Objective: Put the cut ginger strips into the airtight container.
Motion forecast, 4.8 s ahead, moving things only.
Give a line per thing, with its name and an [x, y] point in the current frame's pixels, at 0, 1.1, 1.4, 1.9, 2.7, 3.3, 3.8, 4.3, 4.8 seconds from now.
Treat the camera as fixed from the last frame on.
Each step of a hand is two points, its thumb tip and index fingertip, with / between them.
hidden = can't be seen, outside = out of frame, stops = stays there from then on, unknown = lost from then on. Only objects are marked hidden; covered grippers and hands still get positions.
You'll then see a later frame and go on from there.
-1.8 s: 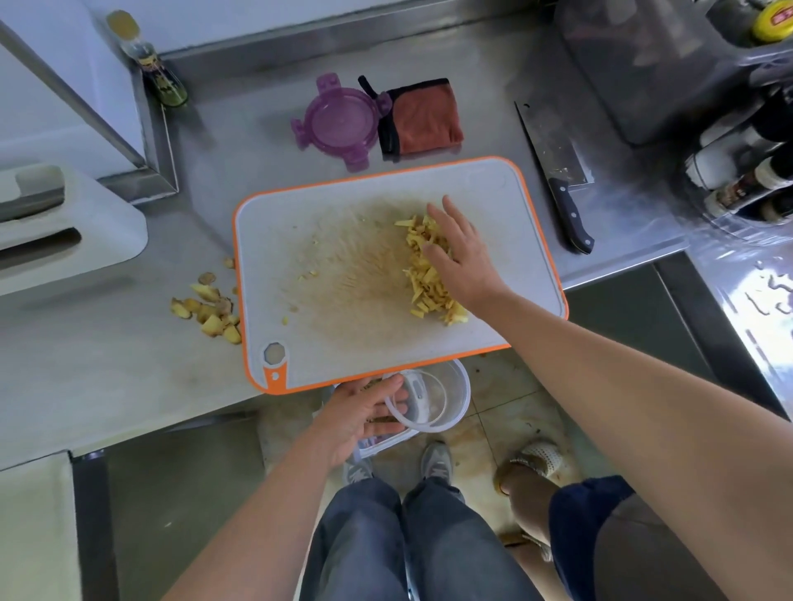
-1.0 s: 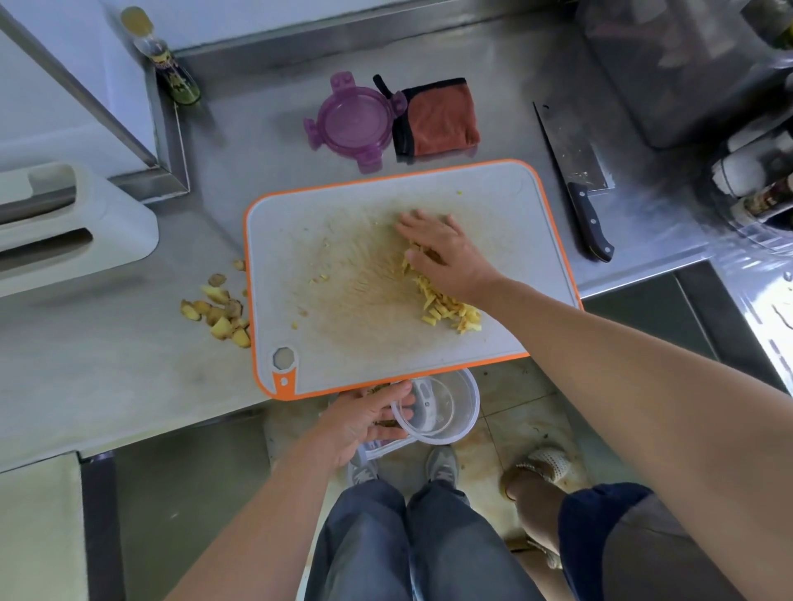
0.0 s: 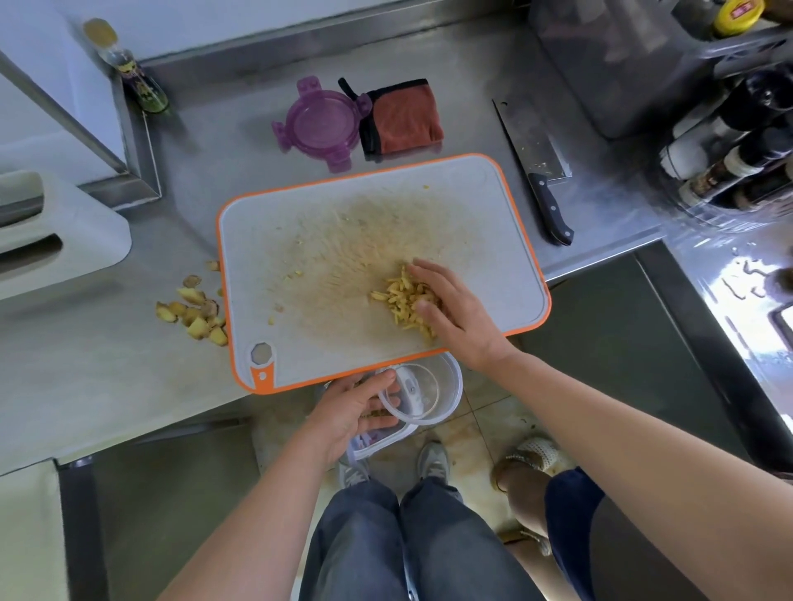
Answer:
pile of cut ginger strips: [406, 300] [413, 304] [414, 308] [412, 315] [409, 320] [401, 333] [402, 305] [406, 340] [406, 349]
right hand: [419, 296]/[411, 269] [452, 350]/[436, 325] [449, 336]/[430, 313] [445, 343]/[421, 333] [446, 327]/[422, 307] [413, 336]/[385, 323] [385, 365]/[371, 365] [405, 292]/[394, 265] [392, 310]/[376, 290]

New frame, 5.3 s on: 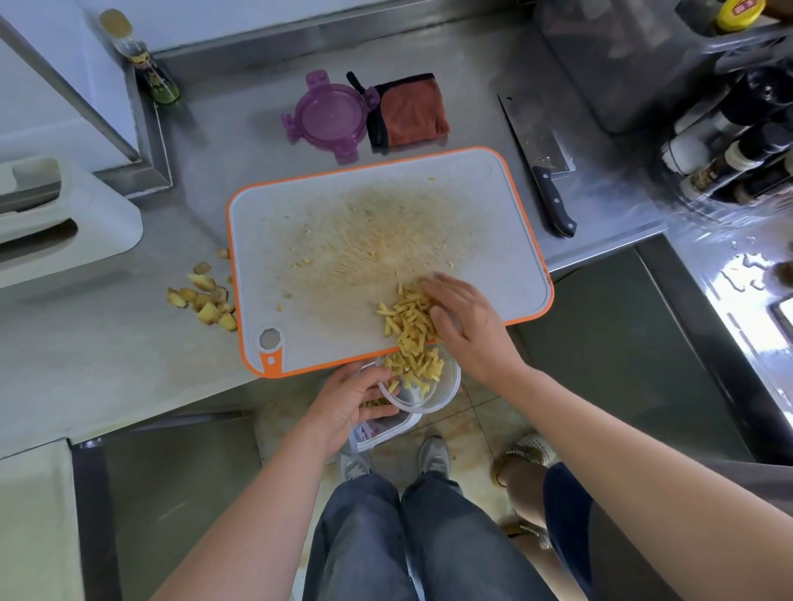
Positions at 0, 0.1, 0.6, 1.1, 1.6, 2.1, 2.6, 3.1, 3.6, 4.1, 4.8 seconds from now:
clear round plastic container: [420, 378] [419, 378] [417, 378] [415, 379] [416, 379] [415, 382] [412, 382] [412, 381] [409, 382] stops
pile of cut ginger strips: [411, 338] [411, 339] [409, 343] [405, 347] [405, 362] [405, 378] [405, 374] [406, 374] [401, 376] stops
right hand: [435, 305]/[421, 284] [435, 314]/[420, 295] [447, 330]/[425, 314] [423, 336]/[406, 307] [419, 329]/[394, 312] [388, 341]/[378, 344] [405, 341]/[388, 340] [413, 336]/[391, 325] [412, 367]/[402, 331] [415, 357]/[390, 343] [419, 357]/[392, 347]

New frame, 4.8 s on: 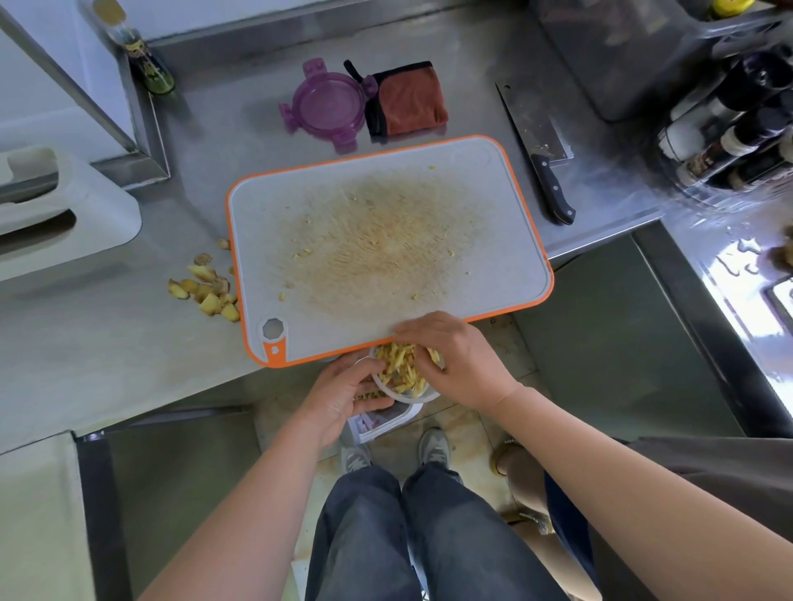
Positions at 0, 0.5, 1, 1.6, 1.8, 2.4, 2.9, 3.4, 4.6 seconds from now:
clear round plastic container: [408, 371] [413, 378] [412, 351] [391, 204] [385, 201] [335, 190] stops
purple snap-lock lid: [328, 104] [328, 104] [328, 104] [328, 104] [328, 104] [328, 104] [309, 101] [302, 153] [338, 209]
pile of cut ginger strips: [401, 368] [407, 377] [412, 353] [390, 202] [382, 201] [334, 191] stops
left hand: [384, 363]/[388, 356] [389, 374]/[393, 360] [373, 329]/[390, 326] [355, 207]/[346, 205] [345, 219]/[342, 213] [300, 224]/[298, 216] [281, 212]/[290, 212] [292, 146]/[282, 127] [323, 195]/[300, 170]
right hand: [422, 344]/[395, 335] [426, 335]/[401, 331] [457, 261]/[432, 250] [432, 199]/[417, 194] [417, 183]/[413, 194] [358, 142]/[354, 155] [330, 103]/[320, 105] [319, 116]/[309, 114] [345, 198]/[332, 147]

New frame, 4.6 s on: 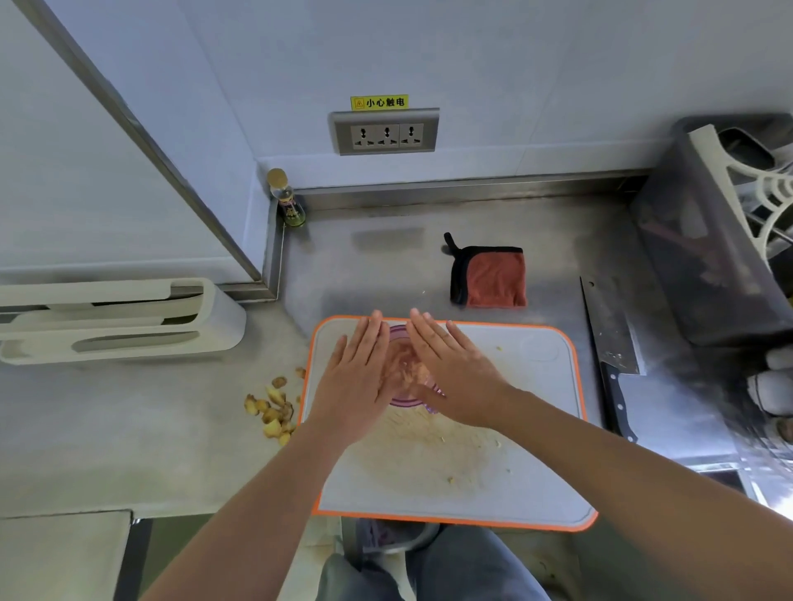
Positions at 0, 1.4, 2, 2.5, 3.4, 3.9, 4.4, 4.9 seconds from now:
left hand: [394, 367]/[381, 331] [391, 421]/[416, 378] [395, 373]/[384, 331] [387, 349]/[367, 330] [386, 348]/[375, 342] [385, 347]/[375, 340] [383, 370]/[371, 417] [386, 370]/[376, 412]
right hand: [412, 377]/[413, 322] [413, 358]/[383, 333] [427, 349]/[421, 312] [419, 343]/[433, 326] [421, 387]/[402, 317] [443, 415]/[416, 352] [426, 393]/[398, 339] [430, 395]/[399, 343]

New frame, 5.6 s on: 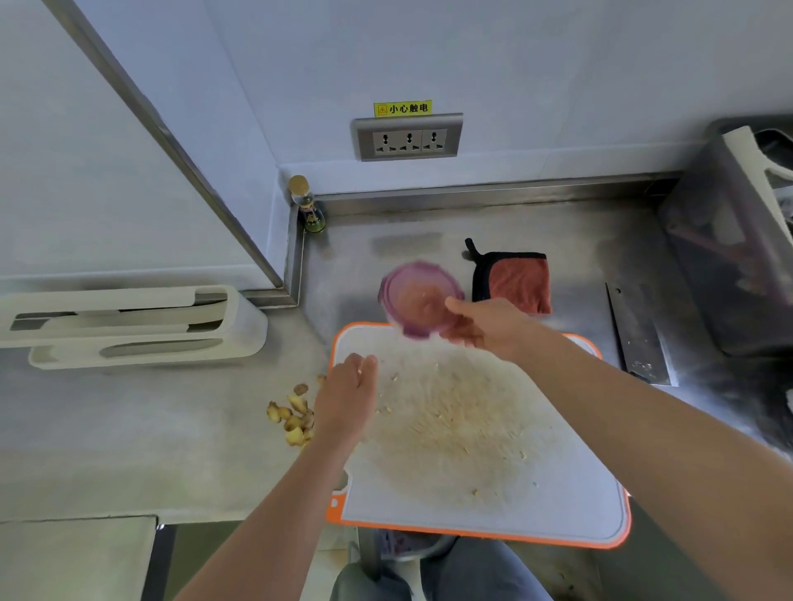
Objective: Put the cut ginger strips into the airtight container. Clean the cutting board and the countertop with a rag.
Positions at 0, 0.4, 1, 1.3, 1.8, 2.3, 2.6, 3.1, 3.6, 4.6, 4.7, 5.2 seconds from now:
clear round plastic container: [421, 304] [428, 272] stops
purple snap-lock lid: [420, 296] [428, 266] stops
pile of cut ginger strips: [423, 306] [431, 274] stops
left hand: [366, 356]/[368, 372] [360, 386]/[362, 364] [415, 445]/[389, 393] [421, 448]/[423, 404] [340, 451]/[342, 411] [334, 473]/[345, 414] [352, 439]/[348, 398] [394, 446]/[386, 399] [404, 427]/[391, 383] [442, 431]/[448, 393] [428, 399]/[424, 360] [414, 406]/[407, 366]
right hand: [442, 307]/[443, 318] [437, 291]/[436, 297] [530, 440]/[555, 408] [510, 442]/[524, 401] [364, 458]/[367, 413] [370, 473]/[375, 427] [455, 456]/[465, 409] [523, 449]/[546, 413] [475, 457]/[479, 411] [485, 397]/[473, 374] [498, 371]/[490, 347] [490, 405]/[486, 374]

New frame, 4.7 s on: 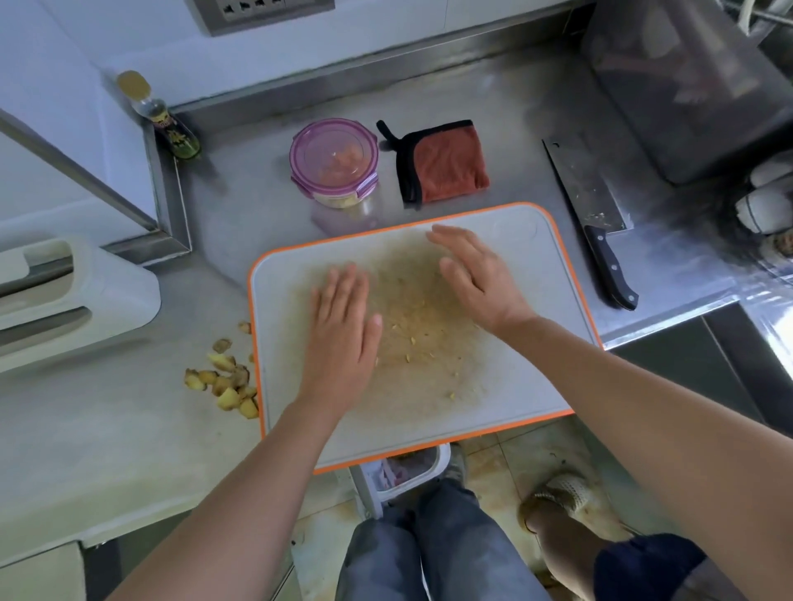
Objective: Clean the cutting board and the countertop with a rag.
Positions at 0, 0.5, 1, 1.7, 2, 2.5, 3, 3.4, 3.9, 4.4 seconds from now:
left hand: [373, 311]/[360, 272] [359, 323]/[343, 285] [387, 377]/[364, 332] [362, 377]/[356, 332] [346, 378]/[340, 332] [343, 385]/[338, 336] [344, 411]/[329, 355] [345, 430]/[331, 370] [348, 421]/[328, 371] [347, 417]/[329, 369]
right hand: [444, 257]/[431, 237] [444, 298]/[434, 269] [466, 361]/[484, 315] [446, 338]/[445, 298] [411, 331]/[401, 296] [417, 363]/[402, 324] [416, 379]/[413, 324] [438, 416]/[422, 365] [444, 437]/[422, 394] [443, 475]/[416, 439]

